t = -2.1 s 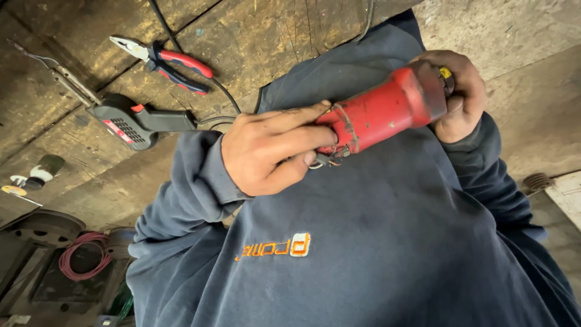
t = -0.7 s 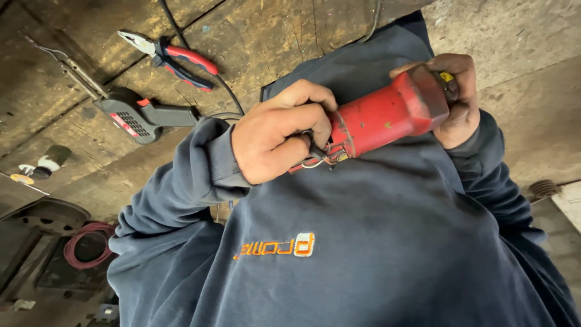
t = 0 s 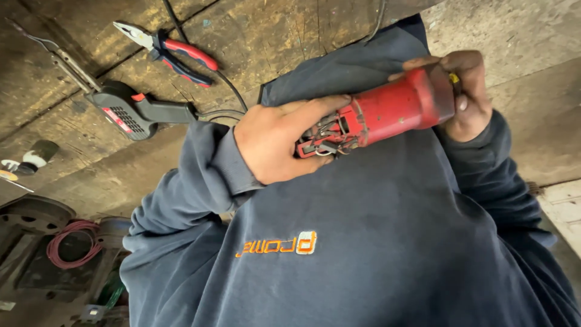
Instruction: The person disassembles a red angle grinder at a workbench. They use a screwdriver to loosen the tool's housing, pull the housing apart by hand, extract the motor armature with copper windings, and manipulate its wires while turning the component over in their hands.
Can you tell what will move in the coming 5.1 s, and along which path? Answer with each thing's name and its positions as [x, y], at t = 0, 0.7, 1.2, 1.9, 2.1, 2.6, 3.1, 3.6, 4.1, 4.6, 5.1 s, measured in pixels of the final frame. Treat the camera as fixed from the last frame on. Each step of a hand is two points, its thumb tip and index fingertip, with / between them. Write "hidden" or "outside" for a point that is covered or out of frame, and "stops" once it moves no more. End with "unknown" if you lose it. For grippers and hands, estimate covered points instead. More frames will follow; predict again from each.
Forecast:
red angle grinder housing: [381, 113] [384, 94] [382, 85] [382, 80] [384, 81] [389, 80] [387, 83] [385, 83] [379, 83] [374, 83] [346, 111]
left hand: [325, 160]/[345, 96] [337, 150]/[364, 82] [336, 152]/[359, 73] [342, 157]/[353, 86] [339, 156]/[353, 85] [342, 152]/[358, 86] [336, 150]/[350, 84] [339, 147]/[348, 85] [336, 147]/[346, 85] stops
right hand: [465, 102]/[446, 66] [364, 144]/[367, 129] [371, 131]/[370, 118] [377, 118]/[379, 107] [378, 124]/[380, 111] [372, 139]/[372, 123] [383, 133]/[382, 115] [371, 133]/[374, 118] [361, 145]/[370, 121] [381, 119]/[371, 109] [358, 119]/[360, 103]

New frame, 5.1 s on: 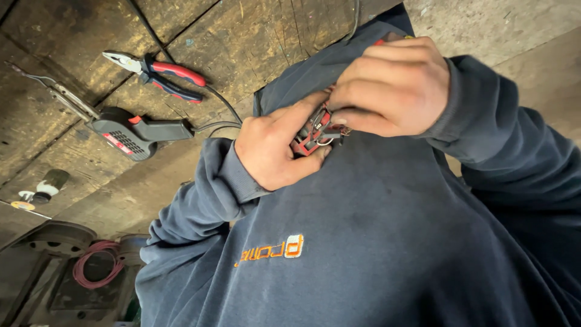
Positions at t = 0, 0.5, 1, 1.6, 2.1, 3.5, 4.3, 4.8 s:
red angle grinder housing: [327, 114] [342, 85] [347, 82] [357, 88] [356, 96] [376, 105] stops
gray motor stator with copper windings and wires: hidden hidden hidden hidden [428, 69] [471, 76] [452, 77] [449, 83]
left hand: [322, 152]/[325, 91] [321, 152]/[325, 89] [318, 154]/[322, 91] [311, 148]/[316, 91] [299, 142]/[312, 87] [306, 154]/[326, 92] [316, 136]/[331, 97] [326, 122]/[317, 110]
right hand: [339, 119]/[339, 104] [341, 127]/[340, 108] [346, 129]/[341, 118] [407, 77]/[412, 43] [428, 109]/[403, 42] [460, 92]/[471, 51] [470, 98]/[436, 55] [465, 107]/[434, 59]

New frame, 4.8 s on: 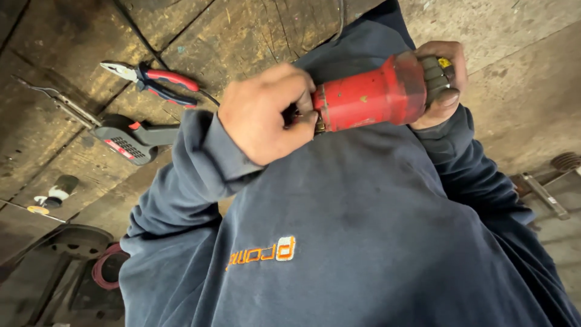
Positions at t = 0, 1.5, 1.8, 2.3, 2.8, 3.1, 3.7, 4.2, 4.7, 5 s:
red angle grinder housing: [356, 99] [359, 92] [354, 97] [345, 102] [353, 78] [342, 78] [346, 72] [346, 71] [349, 72] [351, 75]
gray motor stator with copper windings and wires: [434, 77] [446, 65] [434, 67] [431, 61] [434, 24] [416, 42] [418, 35] [414, 33] [417, 32] [423, 38]
left hand: [308, 120]/[298, 110] [323, 115]/[362, 62] [339, 88]/[365, 79] [342, 105]/[363, 75] [340, 60]/[364, 63] [307, 117]/[330, 42] [307, 107]/[333, 47] [313, 103]/[329, 51] [321, 104]/[329, 50] [318, 109]/[312, 74]
right hand: [449, 101]/[420, 53] [472, 87]/[451, 35] [455, 89]/[430, 45] [457, 76]/[426, 37] [448, 39]/[450, 14] [443, 31]/[414, 22] [445, 29]/[412, 26] [434, 32]/[432, 7] [441, 32]/[452, 4] [446, 42]/[457, 6]

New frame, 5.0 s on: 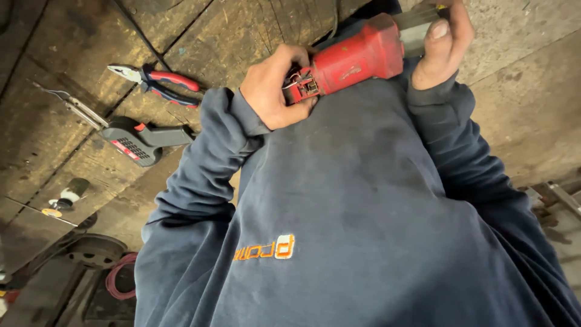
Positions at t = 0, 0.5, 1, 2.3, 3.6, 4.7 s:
red angle grinder housing: [341, 64] [342, 63] [313, 42] outside outside outside
gray motor stator with copper windings and wires: [418, 30] [419, 30] [509, 7] [471, 48] [436, 79] [429, 57]
left hand: [310, 101]/[302, 64] [305, 100]/[301, 68] [291, 82]/[276, 37] [222, 31]/outside [418, 122]/[463, 20] [412, 103]/[446, 7]
right hand: [440, 31]/outside [447, 29]/outside [554, 15]/outside [521, 2]/[437, 42] [369, 101]/[390, 46] [414, 64]/[390, 84]

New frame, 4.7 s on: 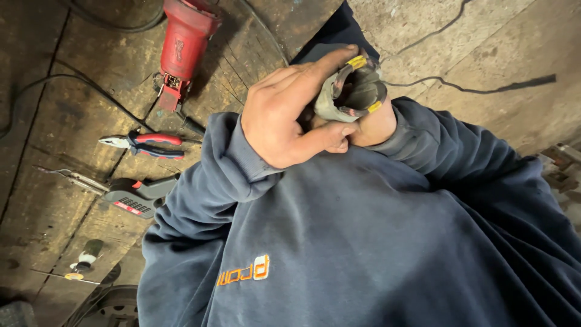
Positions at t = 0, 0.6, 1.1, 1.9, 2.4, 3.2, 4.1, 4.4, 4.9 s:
gray motor stator with copper windings and wires: [350, 90] [342, 99] [340, 99] [340, 99] [339, 112] [344, 110] [356, 107] [355, 108] [369, 151]
left hand: [344, 133]/[342, 56] [340, 135]/[341, 61] [336, 133]/[340, 60] [333, 132]/[338, 61] [325, 132]/[345, 72] [327, 134]/[349, 74] [350, 134]/[350, 67] [357, 132]/[351, 62] [395, 161]/[405, 115]
right hand: [343, 95]/[330, 114] [354, 73]/[324, 94] [359, 70]/[329, 74] [359, 71]/[336, 61] [358, 90]/[347, 58] [367, 49]/[322, 64] [344, 68]/[331, 43] [333, 68]/[321, 58] [344, 98]/[339, 107]

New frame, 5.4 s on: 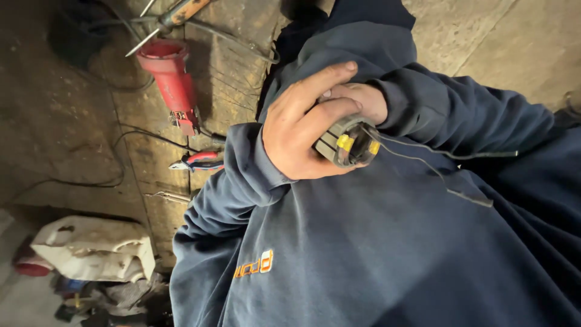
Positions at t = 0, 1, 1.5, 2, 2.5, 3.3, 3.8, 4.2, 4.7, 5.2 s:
gray motor stator with copper windings and wires: [350, 141] [435, 112] [444, 113] [427, 109] [432, 112] [447, 125] [461, 122] [466, 82] [391, 85] [320, 63]
left hand: [368, 147]/[352, 103] [481, 137]/[490, 72] [494, 139]/[498, 72] [500, 134]/[487, 78] [481, 134]/[483, 74] [493, 135]/[497, 83] [507, 118]/[512, 73] [470, 122]/[481, 51] [384, 134]/[405, 64] [324, 114]/[345, 36]
right hand: [329, 99]/[320, 103] [409, 107]/[390, 101] [415, 107]/[396, 103] [401, 104]/[388, 109] [409, 106]/[393, 107] [399, 103]/[385, 99] [400, 95]/[389, 92] [452, 85]/[451, 75] [409, 116]/[419, 109] [345, 90]/[346, 89]

